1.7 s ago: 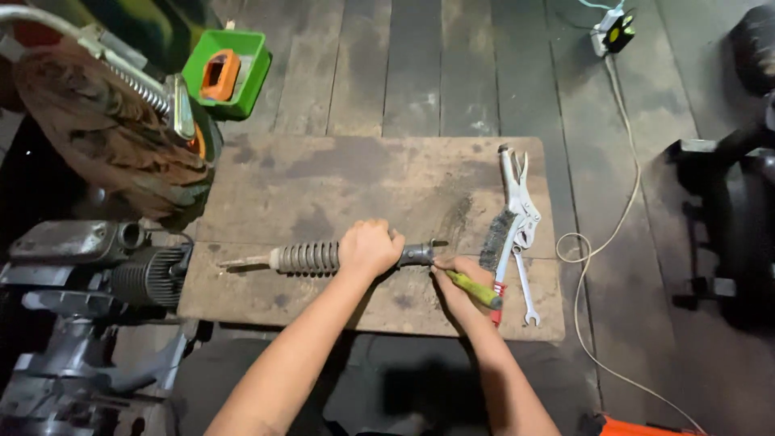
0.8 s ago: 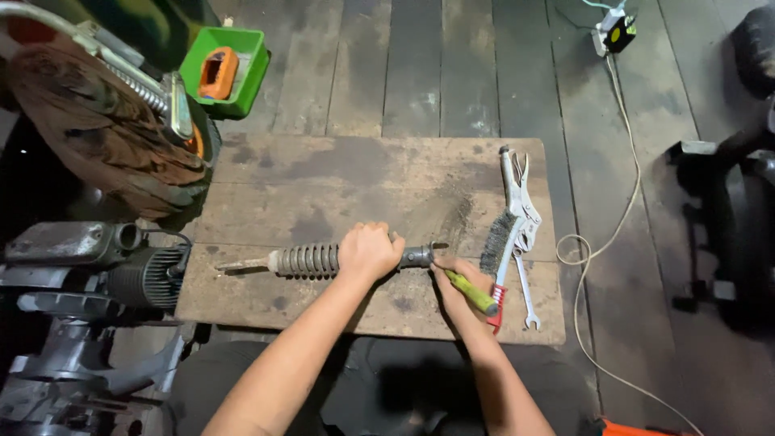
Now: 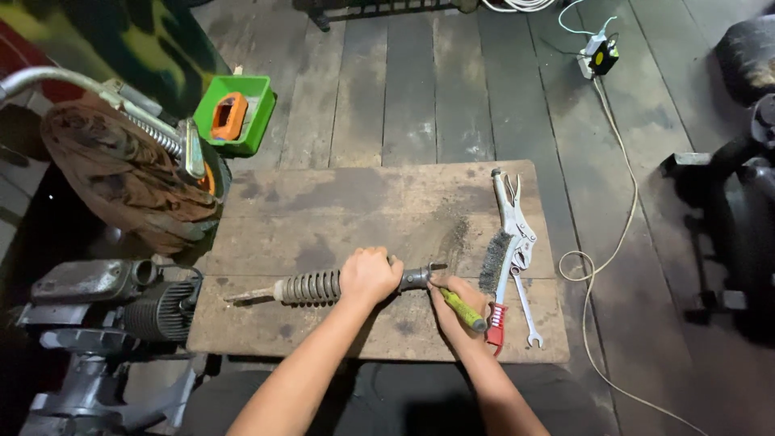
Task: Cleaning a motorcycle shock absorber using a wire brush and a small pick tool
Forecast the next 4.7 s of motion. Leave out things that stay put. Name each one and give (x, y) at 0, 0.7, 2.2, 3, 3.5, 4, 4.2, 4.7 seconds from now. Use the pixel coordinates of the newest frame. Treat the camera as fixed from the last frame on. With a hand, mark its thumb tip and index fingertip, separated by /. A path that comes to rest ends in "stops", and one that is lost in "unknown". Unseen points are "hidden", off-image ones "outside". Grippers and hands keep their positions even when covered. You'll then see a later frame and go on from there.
green-handled pick tool: (455, 303) (448, 296) (423, 306) (422, 301) (465, 280) (433, 302) (439, 304) (450, 292)

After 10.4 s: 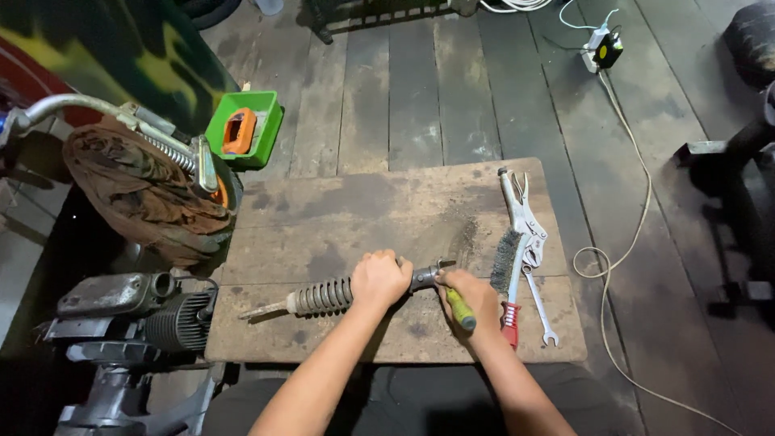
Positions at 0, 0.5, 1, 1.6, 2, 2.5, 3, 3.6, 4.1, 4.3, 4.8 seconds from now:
green-handled pick tool: (457, 302) (463, 297) (459, 298) (459, 297) (473, 283) (469, 289) (457, 297) (454, 299) (469, 287) (454, 302) (467, 294)

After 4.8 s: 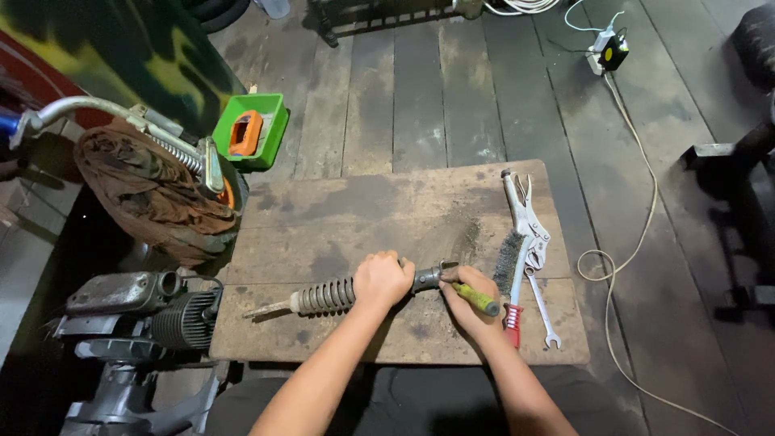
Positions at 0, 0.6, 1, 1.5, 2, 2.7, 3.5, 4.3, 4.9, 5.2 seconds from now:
green-handled pick tool: (469, 294) (468, 293) (453, 299) (476, 282) (466, 294) (457, 301) (474, 288) (481, 279) (465, 292) (453, 297)

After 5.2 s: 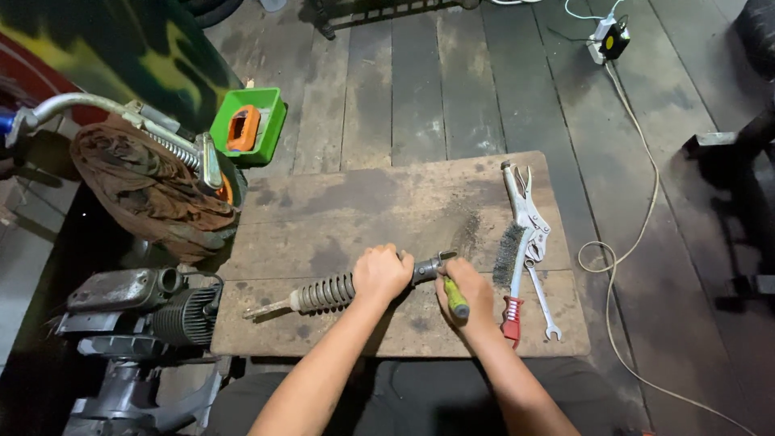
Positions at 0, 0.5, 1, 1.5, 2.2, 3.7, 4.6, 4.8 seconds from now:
green-handled pick tool: (453, 291) (468, 280) (443, 304) (477, 295) (465, 309) (453, 316) (459, 309) (455, 308)
right hand: (439, 281)/(441, 278) (448, 273)/(446, 274) (434, 298)/(435, 300) (454, 276)/(453, 271) (447, 287)/(447, 287) (443, 284)/(442, 286) stops

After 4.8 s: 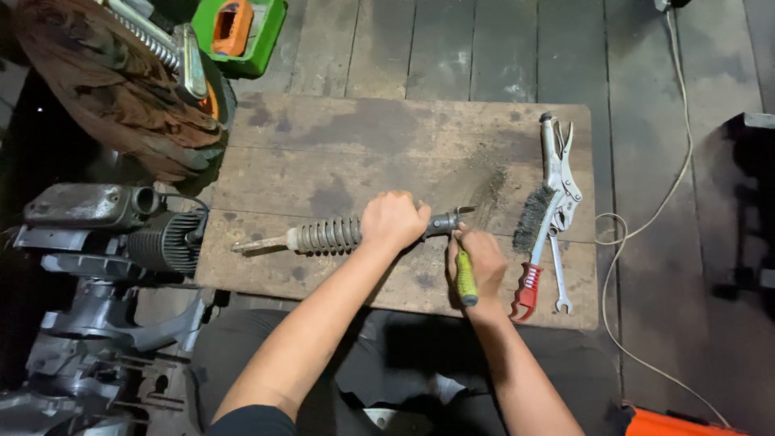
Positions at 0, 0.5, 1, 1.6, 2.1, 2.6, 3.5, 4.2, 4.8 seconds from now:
green-handled pick tool: (464, 266) (470, 265) (472, 264) (468, 261) (467, 259) (466, 260) (480, 221) stops
left hand: (422, 207)/(405, 212) (421, 208)/(404, 213) (424, 207)/(405, 215) (422, 206)/(406, 214) (421, 205)/(405, 212) (423, 206)/(406, 214) (432, 218)/(401, 210) (428, 248)/(408, 216) (432, 253)/(411, 223)
right hand: (455, 239)/(453, 240) (458, 235)/(457, 238) (458, 237)/(457, 239) (461, 234)/(457, 237) (459, 233)/(457, 238) (458, 229)/(457, 229) (512, 244)/(534, 233) (505, 270)/(526, 263) (519, 265)/(536, 258)

